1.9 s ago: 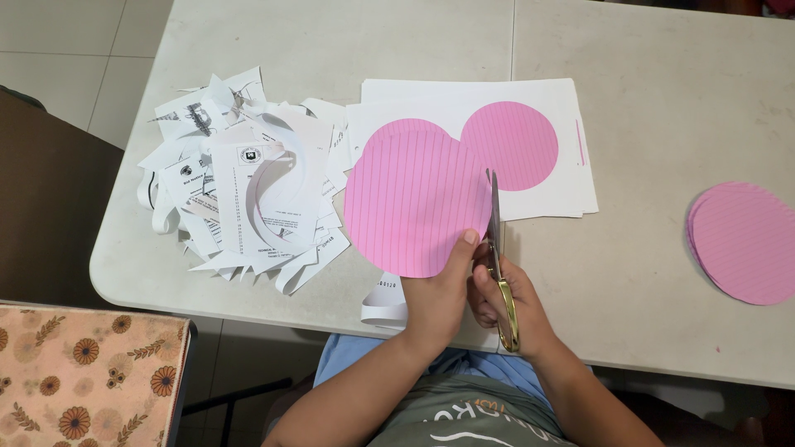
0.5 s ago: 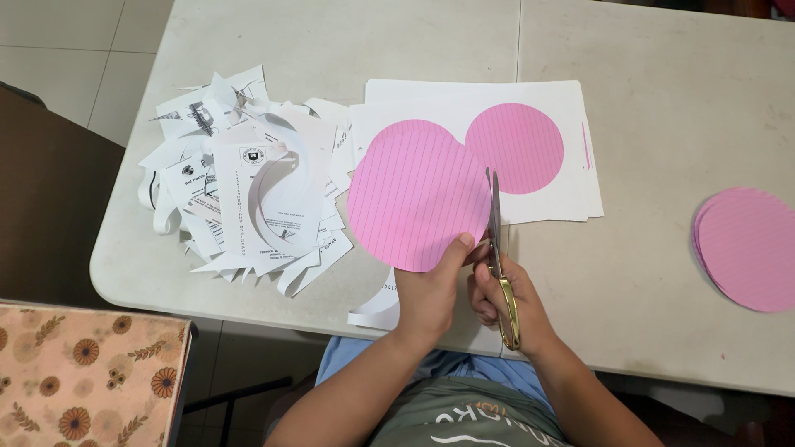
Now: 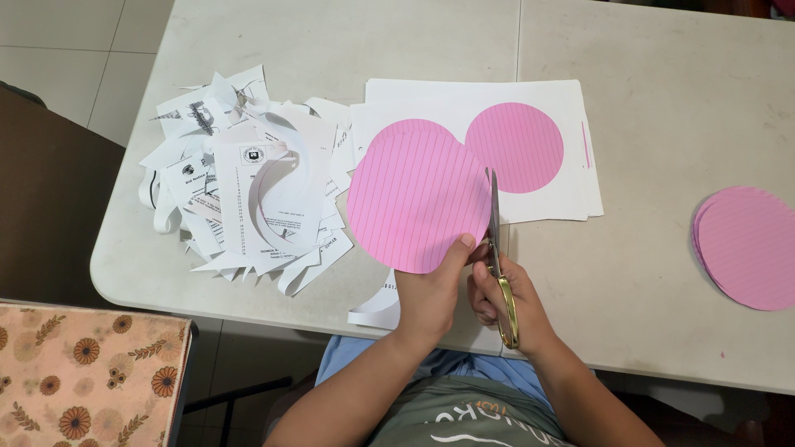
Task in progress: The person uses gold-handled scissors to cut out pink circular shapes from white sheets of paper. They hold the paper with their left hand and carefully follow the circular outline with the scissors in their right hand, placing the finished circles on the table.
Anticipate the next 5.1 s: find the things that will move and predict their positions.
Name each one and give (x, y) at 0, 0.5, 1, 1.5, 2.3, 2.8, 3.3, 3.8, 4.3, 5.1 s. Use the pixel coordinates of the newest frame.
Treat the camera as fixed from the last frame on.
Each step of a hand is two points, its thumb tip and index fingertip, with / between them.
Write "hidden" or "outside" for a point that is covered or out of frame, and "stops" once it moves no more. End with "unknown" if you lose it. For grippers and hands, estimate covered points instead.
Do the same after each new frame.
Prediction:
gold-handled scissors: (499, 267) (510, 262) (572, 273) (569, 225) (486, 246) (423, 278) (425, 267) (452, 262) (458, 254) (381, 227)
pink paper circle: (419, 204) (422, 208) (468, 238) (463, 171) (733, 258) stops
curved white paper offcut: (378, 307) (378, 307) (378, 307) (378, 307) (378, 307) (355, 245) (392, 238) (387, 251) (412, 245) (251, 189)
left hand: (466, 238)/(459, 222) (467, 247)/(463, 237) (448, 248)/(441, 227) (433, 199)/(414, 161) (425, 285)/(422, 224) (397, 309)/(392, 252) (415, 300)/(410, 274) (406, 319)/(417, 261) (417, 318)/(419, 268) (254, 220)/(256, 177)
right hand: (481, 265)/(466, 269) (494, 256)/(479, 270) (532, 276)/(544, 280) (536, 223)/(544, 210) (452, 258)/(457, 247) (404, 294)/(407, 288) (417, 289)/(417, 276) (430, 275)/(432, 269) (438, 270)/(439, 263) (364, 248)/(368, 242)

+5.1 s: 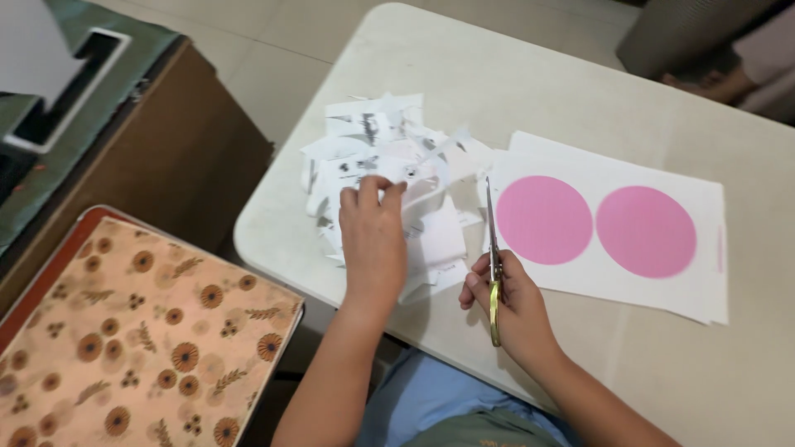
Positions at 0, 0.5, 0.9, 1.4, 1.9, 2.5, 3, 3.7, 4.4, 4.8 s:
gold-handled scissors: (494, 263) (512, 251) (536, 240) (572, 275) (593, 360) (589, 367) (590, 359) (589, 348) stops
curved white paper offcut: (410, 199) (396, 164) stops
white sheet printed with pink circles: (596, 230) (596, 230) (596, 230) (613, 210) (638, 210) (651, 234) (642, 247) (632, 255) (626, 263) (632, 269)
left hand: (387, 224)/(401, 186) (469, 233)/(483, 221) (503, 232)/(482, 182) (499, 215)/(486, 171) (494, 217)/(476, 174) (509, 249)/(498, 219) (508, 251)/(498, 222) (521, 267)/(515, 230) (516, 274)/(508, 233) (520, 278)/(509, 237)
right hand: (473, 278)/(476, 274) (493, 265)/(495, 253) (520, 255)/(521, 248) (558, 277)/(542, 279) (581, 357)/(562, 370) (577, 358)/(560, 385) (582, 352)/(562, 377) (579, 331)/(558, 357) (573, 322)/(556, 351) (583, 322)/(559, 352)

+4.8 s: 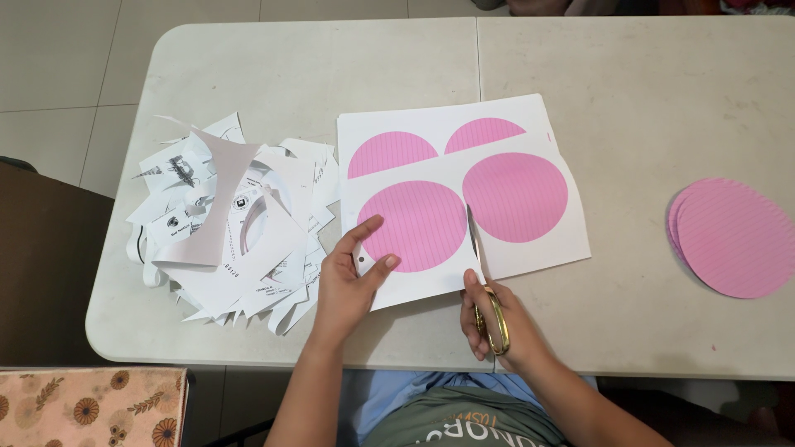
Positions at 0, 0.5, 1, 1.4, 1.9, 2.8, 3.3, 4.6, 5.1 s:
gold-handled scissors: (483, 286) (488, 281) (493, 279) (496, 276) (498, 272) (520, 301) (529, 306) (501, 305) (498, 298)
white sheet printed with pink circles: (462, 217) (466, 224) (471, 223) (473, 226) (473, 236) (439, 271) (468, 247) (429, 216) (430, 217)
left hand: (399, 258)/(381, 221) (397, 264)/(384, 225) (407, 253)/(391, 214) (410, 257)/(395, 216) (409, 266)/(401, 224) (417, 297)/(421, 247) (358, 262)/(383, 214) (427, 263)/(423, 249) (445, 277)/(439, 267)
right hand: (468, 272)/(465, 306) (472, 270)/(472, 303) (478, 269)/(471, 296) (480, 270)/(476, 296) (484, 262)/(491, 296) (491, 259)/(485, 291) (506, 265)/(502, 270) (481, 312)/(474, 309) (473, 312)/(471, 309)

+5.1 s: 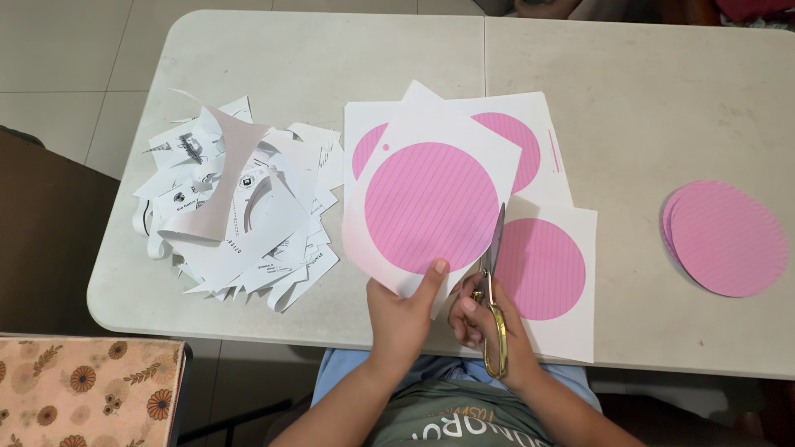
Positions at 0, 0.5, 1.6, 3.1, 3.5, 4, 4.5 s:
gold-handled scissors: (491, 288) (491, 280) (489, 271) (489, 271) (491, 271) (490, 270) (495, 263)
left hand: (441, 264)/(436, 255) (446, 271)/(439, 261) (441, 264)/(431, 250) (440, 265)/(424, 247) (439, 263)/(423, 246) (437, 261)/(421, 245) (439, 257)/(425, 240)
right hand: (466, 300)/(464, 299) (478, 283)/(462, 289) (480, 273)/(462, 276) (477, 273)/(462, 281) (477, 273)/(465, 287) (475, 272)/(463, 287) (480, 265)/(462, 280)

